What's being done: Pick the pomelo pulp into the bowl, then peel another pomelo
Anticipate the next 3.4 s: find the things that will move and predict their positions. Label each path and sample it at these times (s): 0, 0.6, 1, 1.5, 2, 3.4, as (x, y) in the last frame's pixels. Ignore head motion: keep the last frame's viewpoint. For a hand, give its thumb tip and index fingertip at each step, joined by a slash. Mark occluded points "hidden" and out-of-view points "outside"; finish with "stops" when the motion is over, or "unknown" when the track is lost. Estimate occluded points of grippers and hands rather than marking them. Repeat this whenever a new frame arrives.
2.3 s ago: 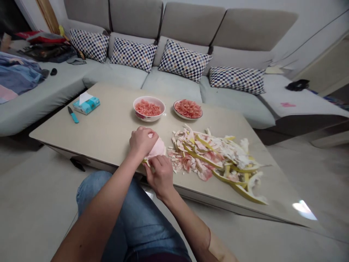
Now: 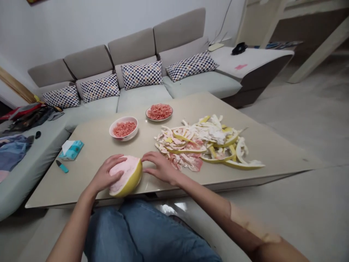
left hand: (122, 171)/(126, 160) (121, 170)/(125, 159) (121, 168)/(124, 158) (127, 170)/(130, 159) (127, 171)/(129, 159) (130, 167)/(126, 156)
right hand: (143, 171)/(140, 163) (137, 175)/(133, 167) (133, 175)/(132, 169) (139, 179)/(138, 176) (138, 185)/(138, 176) (141, 191)/(143, 195)

